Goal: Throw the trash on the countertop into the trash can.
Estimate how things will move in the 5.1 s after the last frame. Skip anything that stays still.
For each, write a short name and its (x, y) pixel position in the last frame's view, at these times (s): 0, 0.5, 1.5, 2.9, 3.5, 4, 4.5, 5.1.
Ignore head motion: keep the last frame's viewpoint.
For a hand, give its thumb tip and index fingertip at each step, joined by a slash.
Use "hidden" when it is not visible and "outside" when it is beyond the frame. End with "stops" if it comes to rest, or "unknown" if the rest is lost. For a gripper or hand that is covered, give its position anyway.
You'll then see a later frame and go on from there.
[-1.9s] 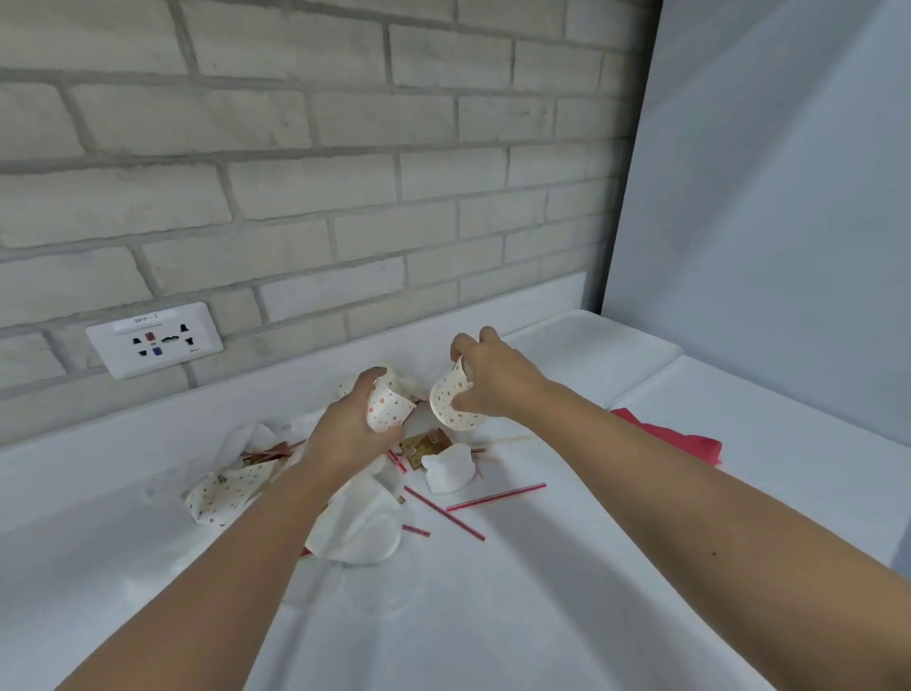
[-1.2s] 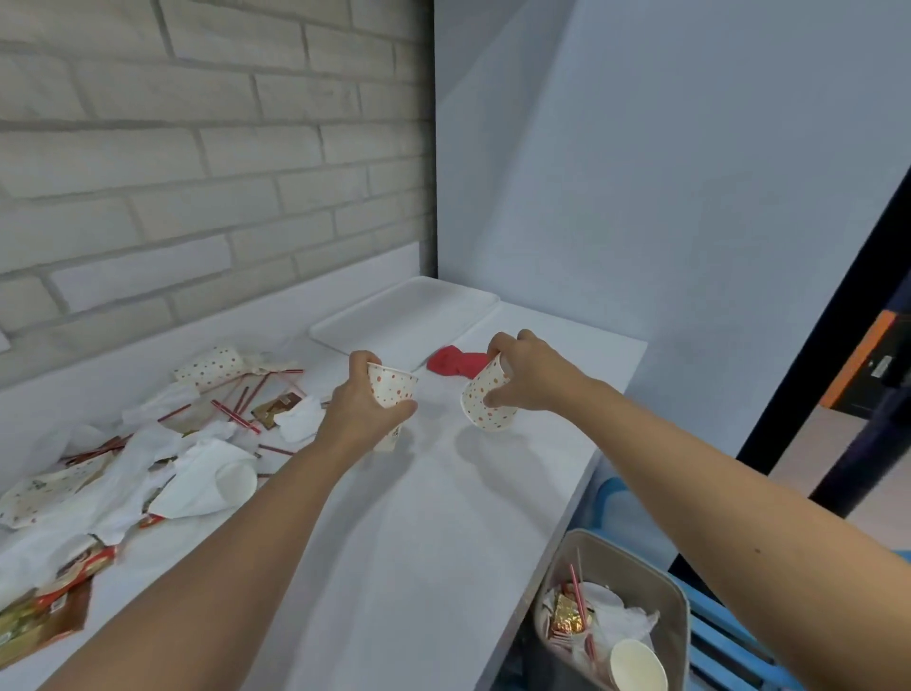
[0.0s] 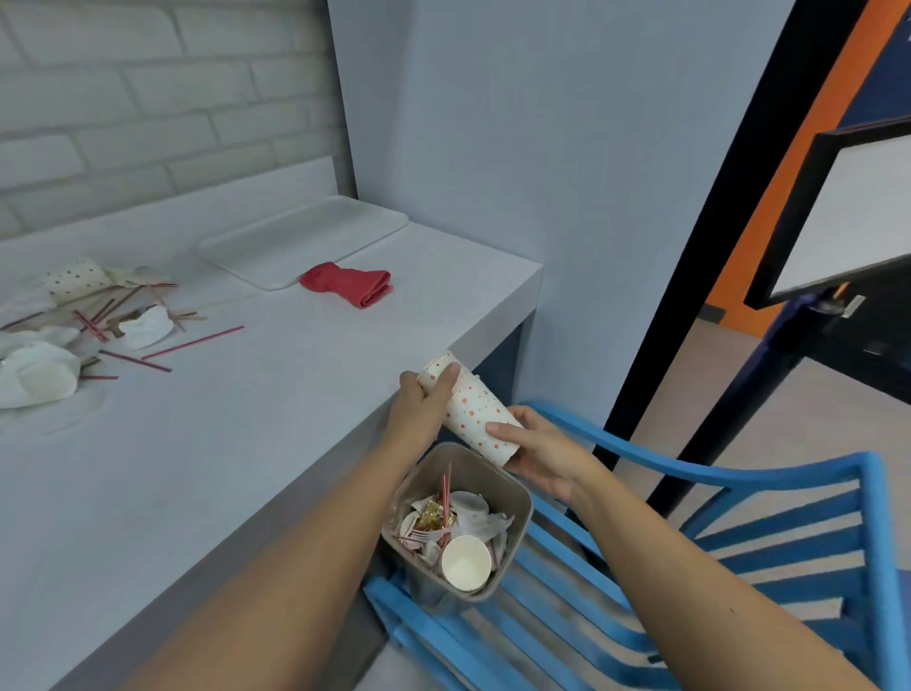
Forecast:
polka-dot paper cup: (450, 385) (479, 473) hidden hidden hidden hidden hidden hidden
polka-dot paper cup: (483, 420) (480, 494) (466, 562) stops
crushed white paper cup: (37, 375) (37, 375) (37, 375) (34, 373) (59, 345) (158, 291) (161, 286) (172, 268)
polka-dot paper cup: (75, 279) (75, 279) (75, 279) (75, 279) (75, 279) (99, 271) (98, 273) (85, 260)
left hand: (454, 364)/(432, 373) (475, 433)/(470, 453) (442, 454)/(436, 450) outside outside (66, 280)/(75, 242) (100, 290)/(81, 250) (108, 274)/(70, 237)
right hand: (479, 431)/(489, 418) (459, 483)/(466, 435) (456, 527)/(452, 509) (45, 389)/(52, 360) (44, 357)/(59, 331) (129, 275)/(143, 270) (133, 270)/(148, 269) (147, 258)/(157, 233)

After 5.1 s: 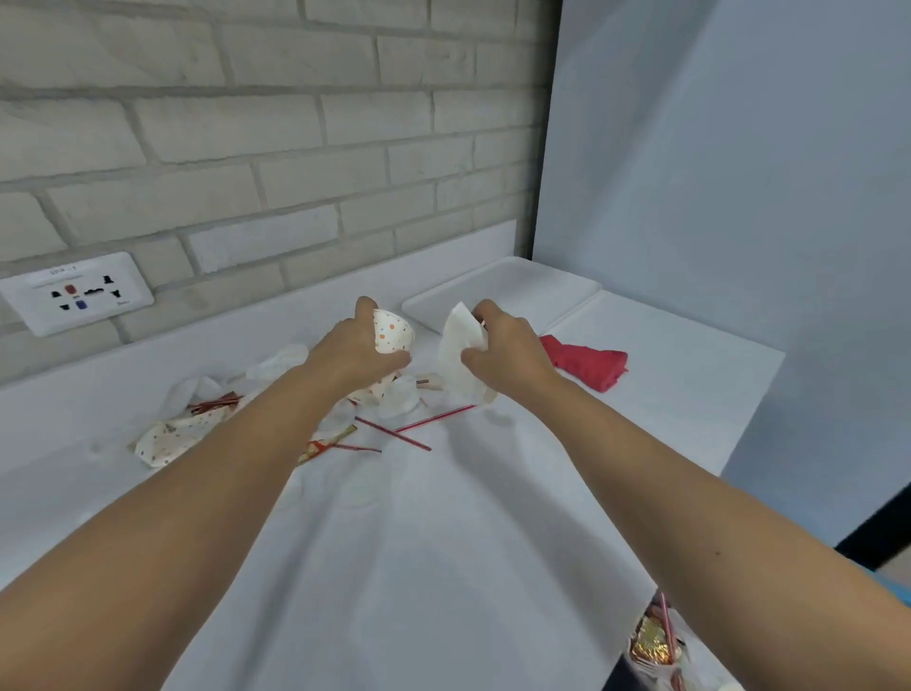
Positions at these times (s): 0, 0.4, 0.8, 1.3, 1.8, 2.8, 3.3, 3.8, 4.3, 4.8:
crushed white paper cup: (461, 350) (600, 398) (772, 498) (700, 634) stops
polka-dot paper cup: (390, 339) (548, 399) (793, 514) (780, 637) (776, 690) outside stops
clear plastic lid: (356, 481) (356, 481) (356, 481) (356, 481) (356, 481) (356, 481) (356, 481) (356, 481) (339, 470) (289, 484)
left hand: (410, 354)/(376, 314) (581, 400)/(537, 356) (855, 514)/(786, 470) (834, 669)/(777, 617) outside/(772, 613) (671, 542)/(665, 514) (435, 534)/(438, 515) (272, 498)/(245, 491) (305, 493)/(239, 462) (246, 449)/(218, 435)
right hand: (471, 347)/(471, 319) (628, 394)/(617, 343) (853, 486)/(823, 453) (813, 625)/(788, 576) (817, 676)/(802, 686) (683, 621)/(679, 623) (497, 584)/(494, 579) (346, 503)/(392, 454) (321, 505)/(364, 432) (290, 465)/(296, 457)

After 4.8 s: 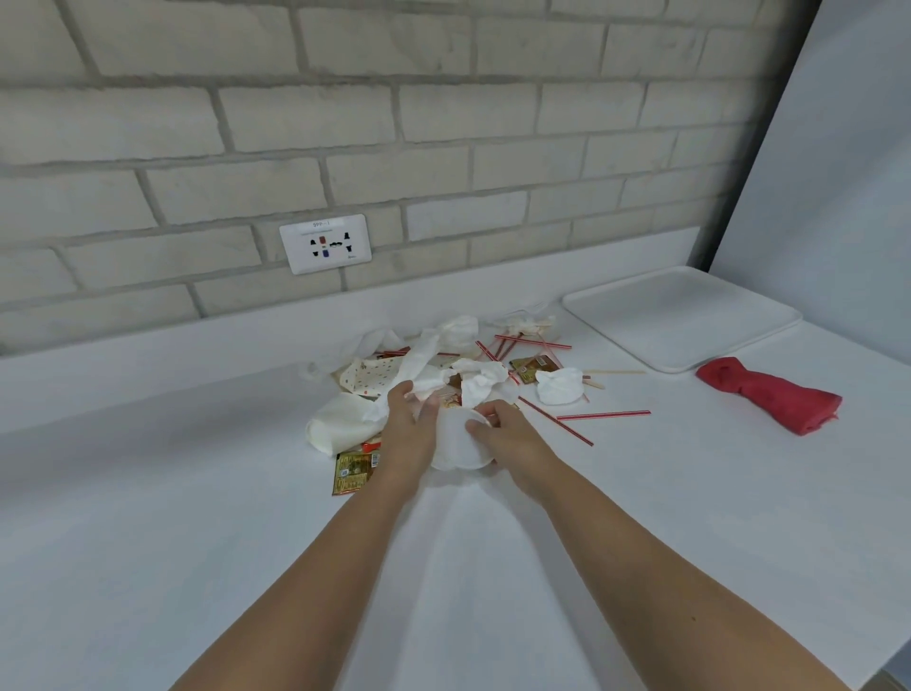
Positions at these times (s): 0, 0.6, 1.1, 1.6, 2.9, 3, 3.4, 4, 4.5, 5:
clear plastic lid: (463, 437) (331, 420) (336, 411) (356, 415) outside outside outside outside outside hidden
clear plastic lid: (443, 440) (319, 418) (322, 409) (343, 415) outside outside outside hidden hidden hidden
long white tissue: (414, 365) (409, 394) (400, 353) (415, 398) outside outside outside outside outside hidden
left hand: (438, 398)/(412, 380) (330, 392)/(315, 365) (323, 388)/(310, 362) (342, 391)/(330, 363) outside outside outside/(888, 661) outside/(905, 652) outside (642, 479)/(639, 454)
right hand: (468, 421)/(469, 416) (386, 365)/(418, 349) (428, 343)/(417, 345) (429, 405)/(438, 402) outside outside outside outside outside (692, 440)/(692, 487)

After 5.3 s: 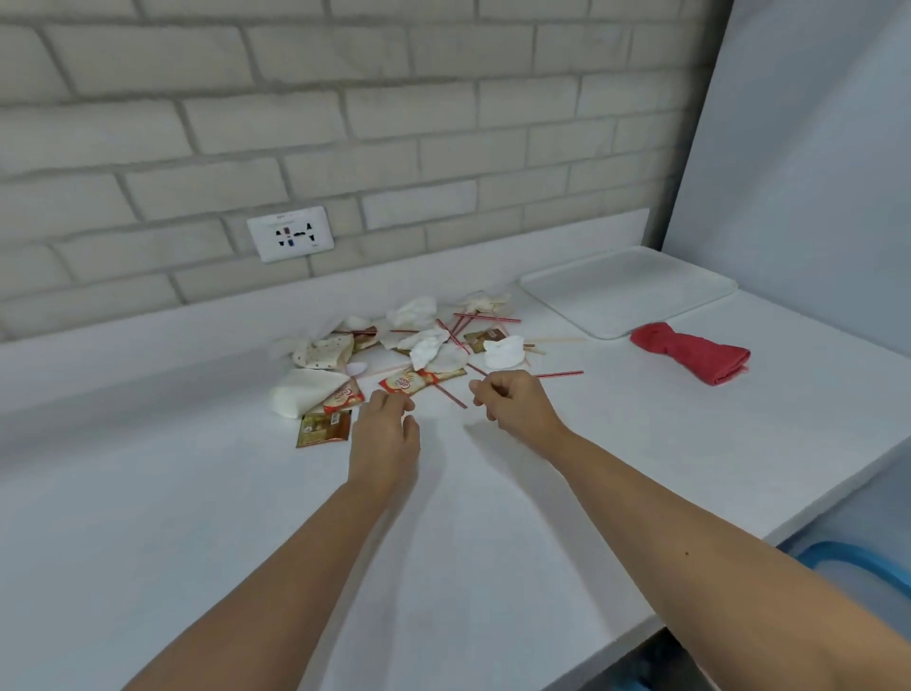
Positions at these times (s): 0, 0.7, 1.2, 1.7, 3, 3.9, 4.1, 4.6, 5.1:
brown and red sachets with thin stirrer: (327, 420) (343, 414) (344, 432) (349, 437) (353, 433) (388, 452) (422, 457) (706, 492) (795, 614)
red and gold wrapper with red straw: (416, 380) (401, 388) (418, 399) (458, 366) (449, 388) (456, 422) (496, 434) (780, 477) (897, 605)
left hand: (403, 414)/(407, 402) (346, 434)/(340, 406) (362, 439)/(343, 412) (367, 410)/(340, 399) (357, 427)/(340, 414) (392, 447)/(381, 440) (426, 453)/(418, 450) (720, 492)/(706, 471) (808, 637)/(792, 611)
right hand: (473, 381)/(478, 410) (414, 392)/(390, 374) (405, 402)/(408, 384) (437, 362)/(454, 358) (436, 401)/(448, 381) (458, 427)/(458, 417) (507, 438)/(505, 422) (788, 495)/(786, 483) outside/(909, 618)

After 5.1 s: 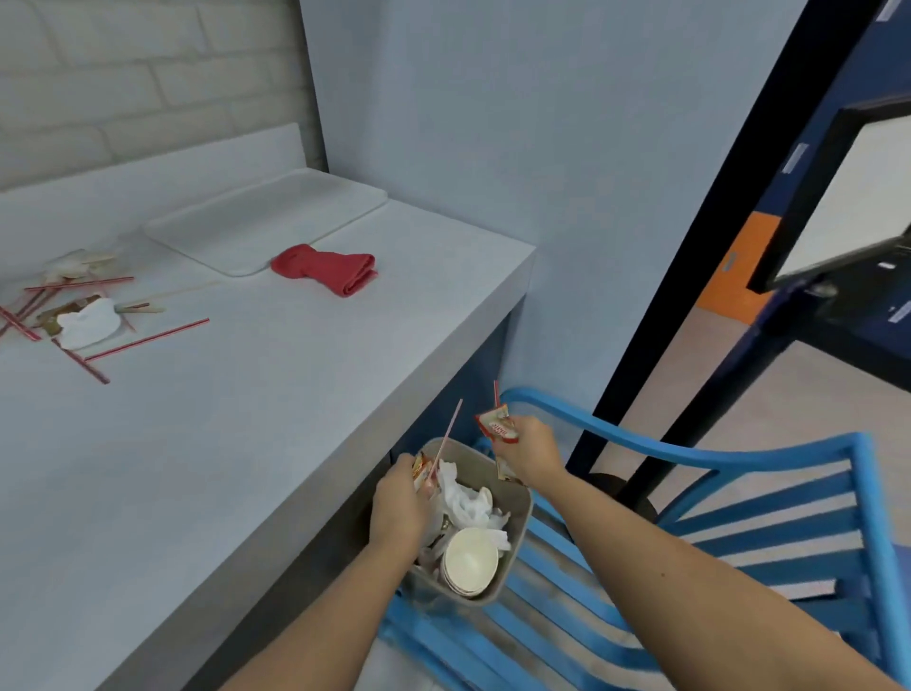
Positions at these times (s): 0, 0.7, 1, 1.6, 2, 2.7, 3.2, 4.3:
red and gold wrapper with red straw: (500, 427) (460, 500) stops
flattened white paper cup: outside outside outside outside outside outside outside (59, 347)
flattened polka-dot paper cup: outside outside outside outside outside outside outside (171, 296)
left hand: (431, 486)/(422, 471) (425, 454)/(423, 438) (407, 396)/(414, 399) (24, 368)/(50, 390) outside outside outside outside
right hand: (499, 439)/(494, 436) (465, 470)/(468, 466) (420, 423)/(428, 430) (111, 411)/(134, 416) outside outside outside (146, 285)/(153, 273)

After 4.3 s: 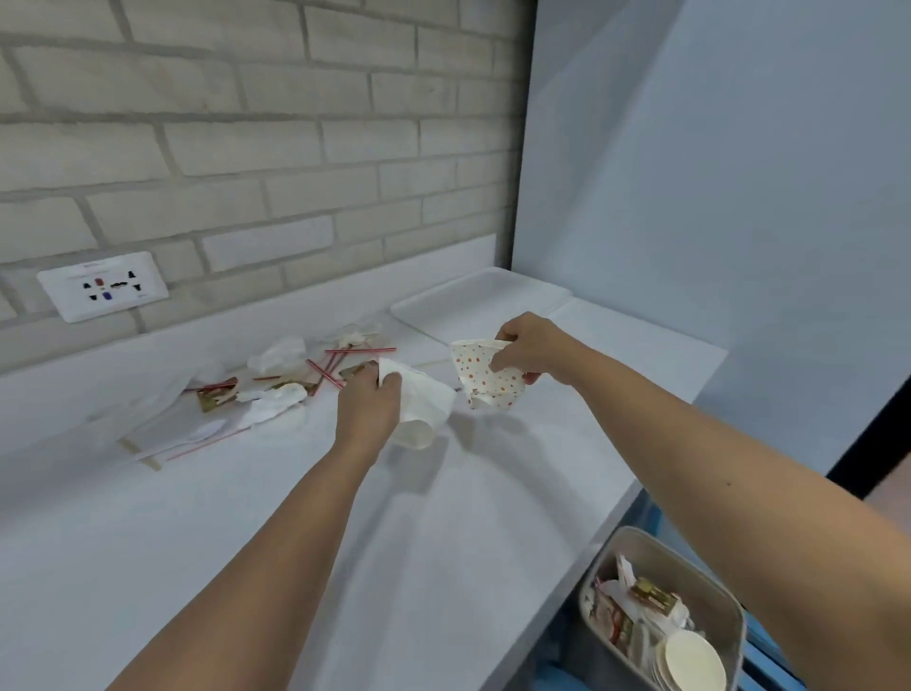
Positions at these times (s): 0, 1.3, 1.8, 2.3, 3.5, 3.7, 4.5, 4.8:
flattened white paper cup: (419, 403) (646, 611) (635, 612) (635, 612) hidden hidden hidden hidden
flattened polka-dot paper cup: (487, 373) (721, 591) (722, 610) (722, 610) hidden hidden hidden hidden
crumpled white tissue wad: (386, 383) (386, 383) (386, 383) (386, 383) (370, 392) (370, 369) (378, 386) (394, 383)
small crumpled white tissue: (272, 403) (272, 403) (272, 403) (272, 403) (291, 399) (289, 399) (269, 380) hidden
translucent plastic lid: (282, 423) (282, 423) (282, 423) (282, 423) hidden hidden (288, 391) (289, 379)
red straw: (378, 410) (378, 410) (378, 410) (378, 410) (378, 410) (378, 410) (383, 414) (355, 424)
left hand: (390, 375)/(401, 382) (651, 556)/(634, 532) (658, 486)/(659, 499) (478, 431)/(478, 438) (318, 418)/(302, 396) (319, 406)/(304, 387) (262, 400)/(263, 378) (252, 355)/(258, 357)
right hand: (494, 366)/(492, 356) (728, 578)/(748, 578) (673, 508)/(696, 516) (526, 441)/(530, 450) (384, 389)/(379, 381) (369, 374)/(380, 376) (381, 412)/(387, 411) (379, 420)/(384, 425)

